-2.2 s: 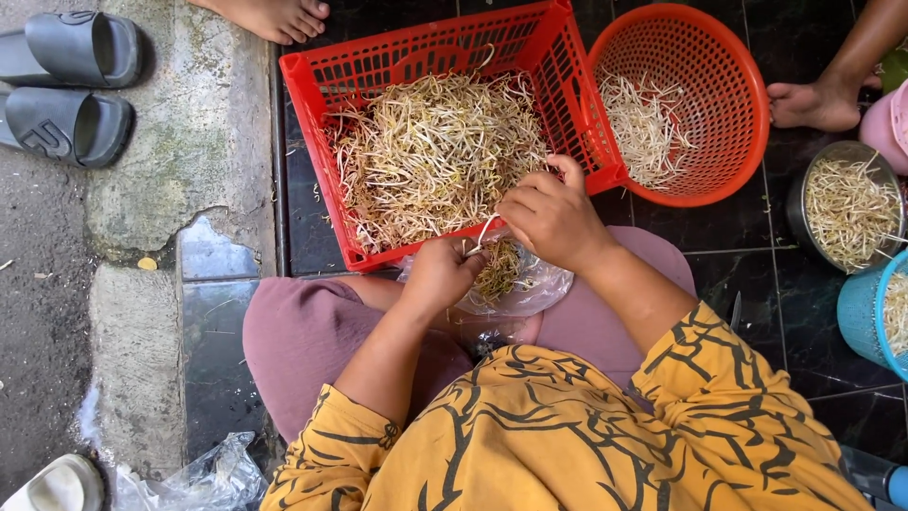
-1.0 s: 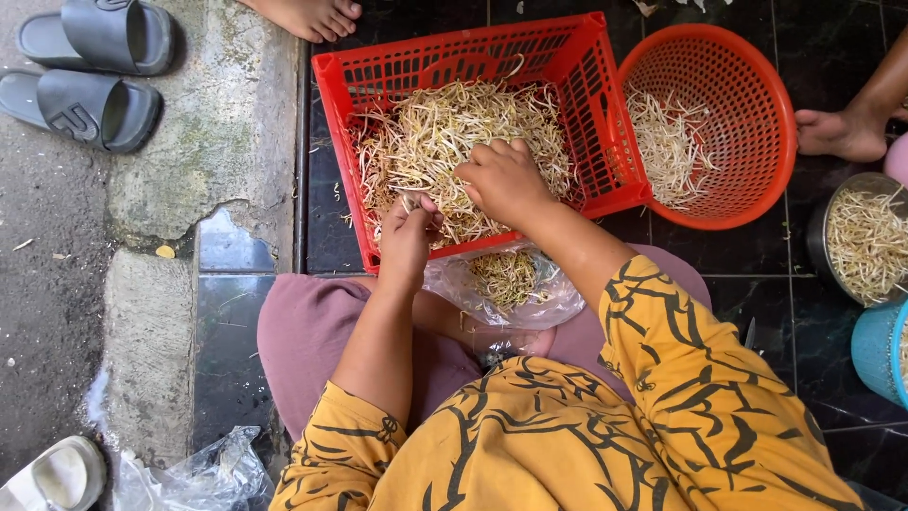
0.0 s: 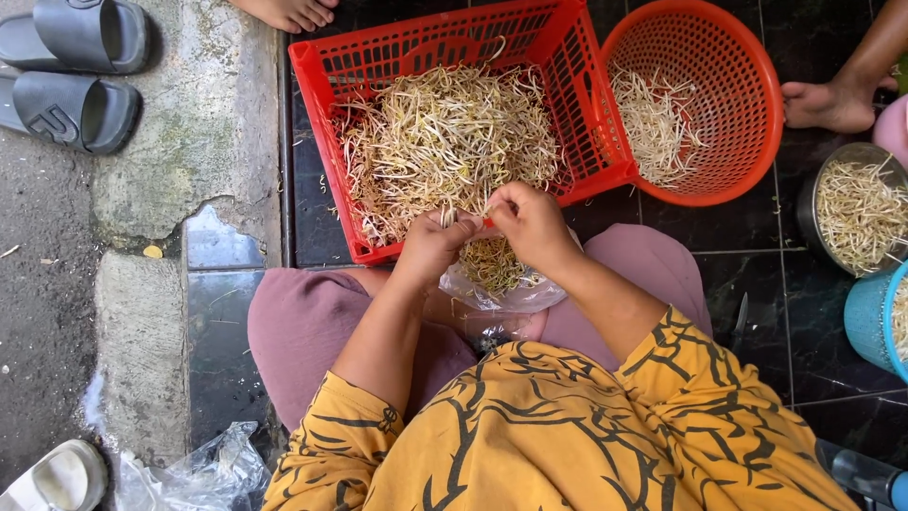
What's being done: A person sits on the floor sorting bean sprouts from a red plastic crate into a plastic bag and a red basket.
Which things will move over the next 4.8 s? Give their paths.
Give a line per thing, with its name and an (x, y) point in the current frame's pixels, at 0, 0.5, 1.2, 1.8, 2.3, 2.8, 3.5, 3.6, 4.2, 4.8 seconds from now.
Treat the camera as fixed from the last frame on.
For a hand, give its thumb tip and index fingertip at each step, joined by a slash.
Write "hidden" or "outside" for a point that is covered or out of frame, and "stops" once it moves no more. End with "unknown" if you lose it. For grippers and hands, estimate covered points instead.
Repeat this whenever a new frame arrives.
small bunch of bean sprouts: (454, 217) (450, 216) (400, 205) (387, 199) (425, 212) (440, 220) (434, 212) (410, 210) (383, 194) (428, 207)
left hand: (474, 221)/(475, 226) (462, 203)/(472, 213) (408, 189)/(412, 173) (416, 190)/(415, 188) (452, 198)/(450, 198) (473, 219)/(471, 227) (458, 225)/(463, 229) (427, 200)/(432, 196) (413, 195)/(410, 184) (454, 205)/(452, 205)
right hand: (495, 210)/(489, 208) (480, 252)/(477, 243) (504, 274)/(517, 261) (456, 167)/(459, 168) (466, 220)/(458, 219) (496, 211)/(488, 203) (507, 267)/(506, 264) (509, 267)/(518, 266) (437, 166)/(440, 168) (468, 235)/(461, 229)

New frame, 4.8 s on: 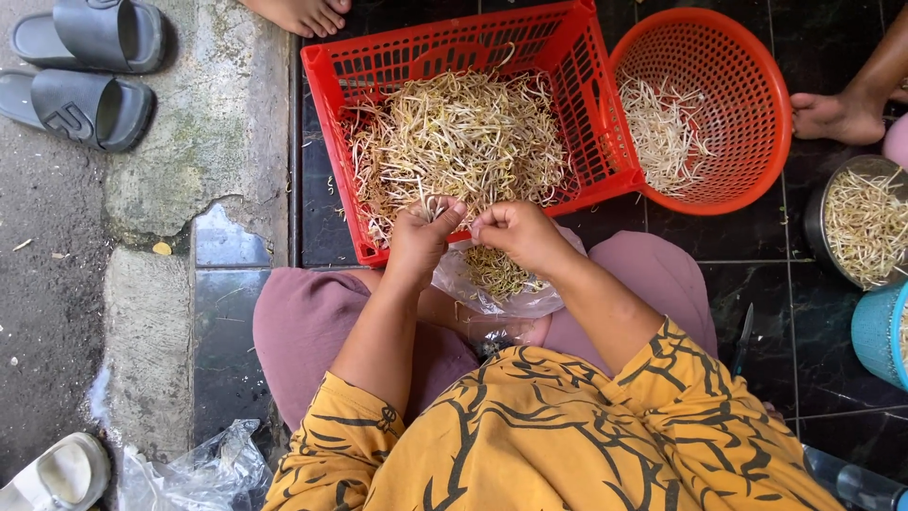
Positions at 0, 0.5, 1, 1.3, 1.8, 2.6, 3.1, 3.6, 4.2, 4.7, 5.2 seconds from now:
small bunch of bean sprouts: (437, 209) (458, 223) (468, 232) (408, 206) (389, 196) (437, 216) (478, 251) (479, 257) (411, 200) (392, 199) (415, 203)
left hand: (463, 207)/(460, 207) (489, 231)/(483, 236) (486, 254)/(486, 255) (414, 194)/(419, 191) (415, 195)/(413, 189) (473, 211)/(475, 216) (499, 263)/(484, 285) (497, 278)/(486, 298) (430, 202)/(438, 191) (424, 191)/(421, 184) (453, 204)/(449, 201)
right hand: (476, 237)/(469, 231) (512, 218)/(505, 215) (532, 228)/(526, 220) (525, 290)/(503, 280) (460, 184)/(468, 182) (485, 228)/(479, 225) (506, 237)/(496, 237) (511, 260)/(512, 259) (483, 189)/(477, 186) (447, 123)/(443, 121) (445, 190)/(442, 193)

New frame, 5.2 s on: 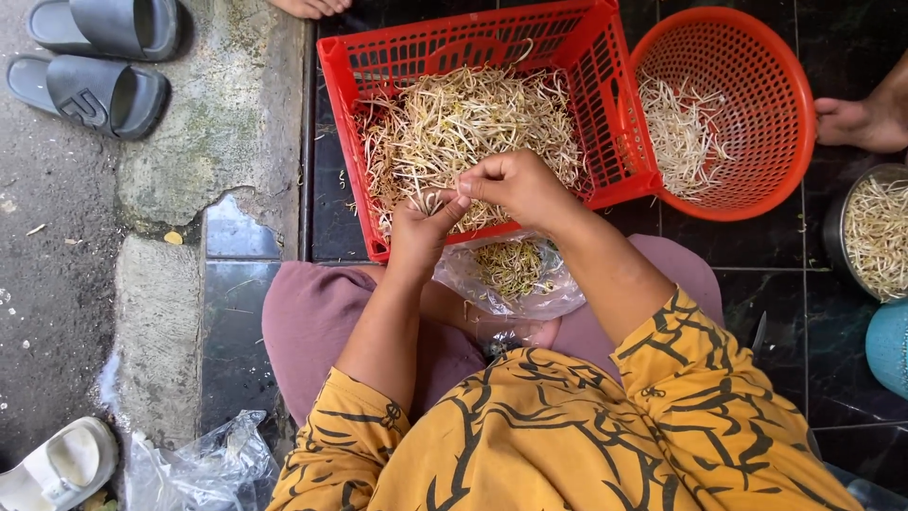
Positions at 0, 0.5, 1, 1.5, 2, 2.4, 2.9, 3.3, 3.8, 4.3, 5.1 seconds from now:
small bunch of bean sprouts: (428, 200) (431, 204) (434, 204) (422, 202) (410, 202) (403, 199) (421, 202) (419, 205) (429, 207) (430, 207) (417, 195)
left hand: (467, 202)/(463, 200) (464, 193)/(460, 198) (462, 187)/(462, 198) (440, 186)/(448, 193) (431, 200)/(430, 190) (433, 191)/(430, 202) (453, 193)/(449, 187) (459, 196)/(455, 191) (466, 207)/(462, 208) (466, 209)/(464, 209) (447, 186)/(445, 190)
right hand: (459, 188)/(456, 191) (477, 215)/(470, 214) (466, 218)/(465, 219) (520, 275)/(519, 279) (468, 151)/(465, 139) (453, 132)/(455, 130) (459, 181)/(454, 177) (449, 181)/(448, 174) (481, 181)/(478, 179) (482, 193)/(466, 183) (468, 226)/(461, 227)

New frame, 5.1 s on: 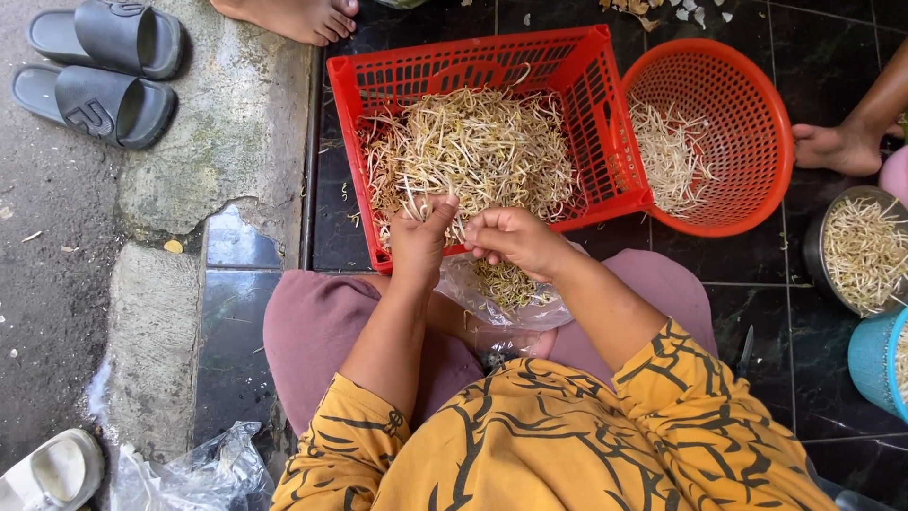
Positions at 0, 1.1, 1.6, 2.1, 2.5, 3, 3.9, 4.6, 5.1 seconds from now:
small bunch of bean sprouts: (426, 206) (433, 209) (429, 208) (404, 202) (406, 200) (424, 203) (444, 214) (421, 205) (424, 206)
left hand: (456, 198)/(454, 202) (438, 193)/(440, 200) (421, 187)/(429, 186) (419, 196)/(424, 183) (432, 192)/(435, 193) (458, 197)/(456, 191) (470, 224)/(467, 222) (452, 197)/(450, 201) (461, 199)/(459, 200)
right hand: (474, 237)/(467, 238) (473, 249)/(469, 249) (519, 293)/(519, 289) (474, 177)/(477, 169) (465, 159)/(468, 157) (466, 194)/(454, 187) (484, 200)/(485, 205) (490, 217)/(481, 219) (488, 203)/(482, 207)

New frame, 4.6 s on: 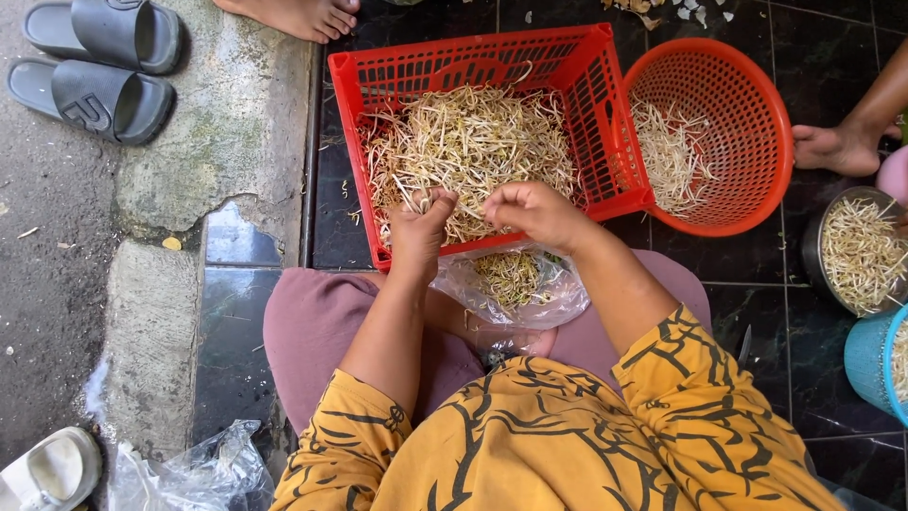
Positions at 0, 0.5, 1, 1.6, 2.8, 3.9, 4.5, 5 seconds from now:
left hand: (453, 194)/(451, 198) (462, 196)/(461, 197) (452, 193)/(448, 196) (418, 185)/(416, 182) (467, 200)/(464, 196) (451, 206)/(452, 197) (460, 203)/(459, 197) (473, 204)/(470, 207)
right hand: (492, 214)/(482, 217) (489, 200)/(483, 204) (467, 212)/(464, 207) (530, 284)/(529, 286) (477, 217)/(467, 215) (510, 151)/(508, 145) (506, 164)/(512, 162) (481, 231)/(477, 225)

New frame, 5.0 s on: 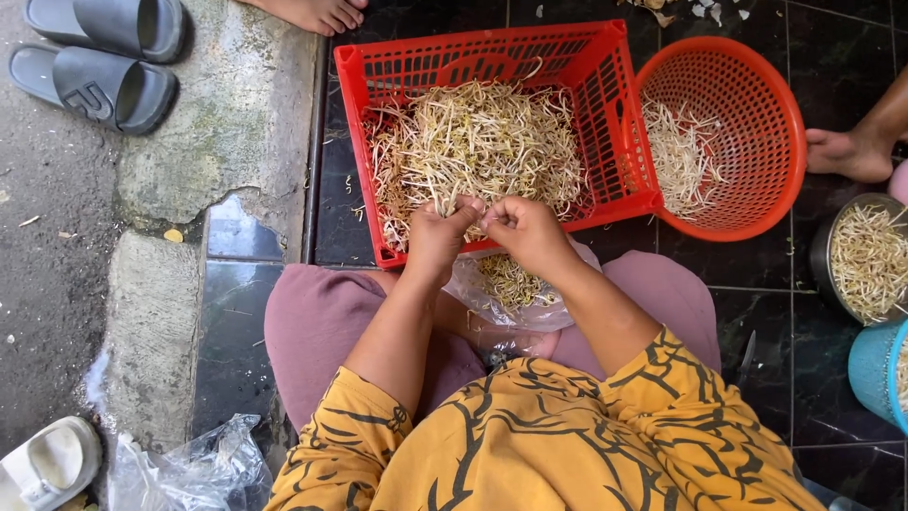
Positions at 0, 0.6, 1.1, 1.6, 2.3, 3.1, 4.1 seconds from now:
small bunch of bean sprouts: (447, 204) (485, 223) (488, 233) (496, 237) (497, 235) (420, 195) (456, 209)
left hand: (481, 203)/(478, 205) (509, 241)/(495, 245) (509, 258)/(499, 256) (517, 268)/(508, 264) (533, 244)/(525, 248) (441, 187)/(437, 186) (488, 204)/(485, 206)
right hand: (488, 230)/(483, 224) (512, 214)/(509, 208) (520, 240)/(513, 239) (538, 264)/(532, 260) (528, 263)/(523, 266) (522, 206)/(521, 199) (497, 228)/(487, 225)

